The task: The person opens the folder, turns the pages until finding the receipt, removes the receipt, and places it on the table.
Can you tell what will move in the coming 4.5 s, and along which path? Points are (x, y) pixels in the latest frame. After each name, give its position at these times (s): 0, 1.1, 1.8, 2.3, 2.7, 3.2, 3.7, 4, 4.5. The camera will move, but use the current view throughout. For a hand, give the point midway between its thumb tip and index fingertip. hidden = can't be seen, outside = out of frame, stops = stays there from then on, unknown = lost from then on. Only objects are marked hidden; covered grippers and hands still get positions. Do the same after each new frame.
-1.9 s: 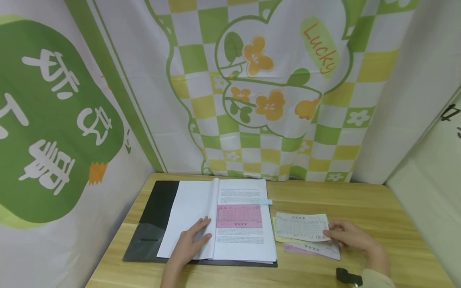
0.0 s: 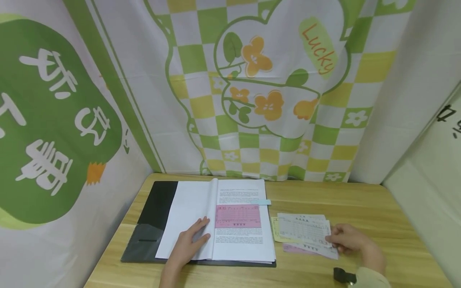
right hand: (331, 237) (331, 236) (331, 232) (313, 209) (301, 206) (290, 205) (275, 207) (271, 206) (268, 206)

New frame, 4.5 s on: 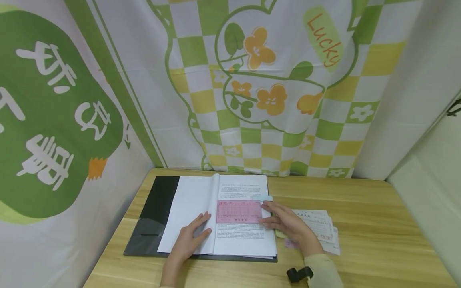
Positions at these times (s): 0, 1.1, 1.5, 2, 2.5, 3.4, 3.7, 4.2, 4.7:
pink receipt: (239, 211) (239, 211) (239, 212) (239, 211) (239, 212) (244, 213) (247, 211) (265, 206) (282, 209)
right hand: (269, 202) (265, 207) (262, 214) (260, 218) (261, 219) (268, 216) (271, 212) (291, 210) (308, 214)

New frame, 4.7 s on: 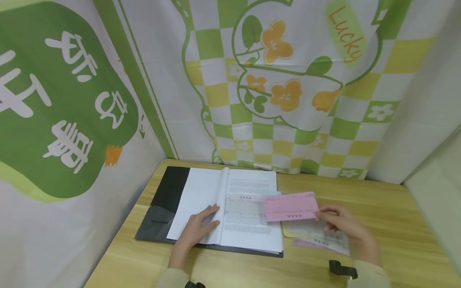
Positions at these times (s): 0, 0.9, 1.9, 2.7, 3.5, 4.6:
pink receipt: (291, 206) (312, 211) (324, 217) (326, 225) stops
right hand: (318, 213) (341, 219) (355, 226) (355, 234) unknown

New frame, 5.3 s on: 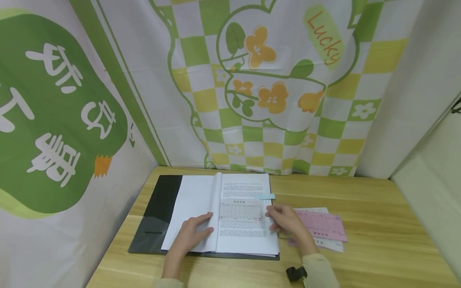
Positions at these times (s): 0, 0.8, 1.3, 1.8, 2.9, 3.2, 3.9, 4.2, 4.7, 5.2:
white receipt: (241, 210) (241, 210) (239, 210) (241, 209) (240, 210) (241, 211) (253, 207) (260, 208) (275, 208) (293, 208)
right hand: (270, 208) (268, 205) (263, 206) (263, 211) (263, 215) (264, 213) (276, 209) (284, 210) (299, 211) (317, 214)

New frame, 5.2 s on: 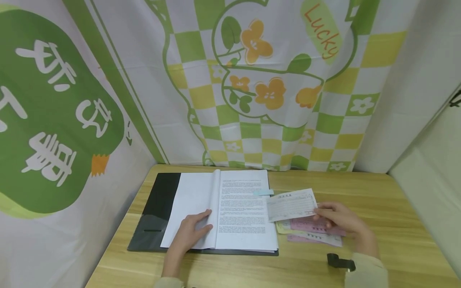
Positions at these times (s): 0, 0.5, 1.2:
white receipt: (292, 205) (304, 208) (310, 215)
right hand: (315, 210) (328, 217) (339, 223)

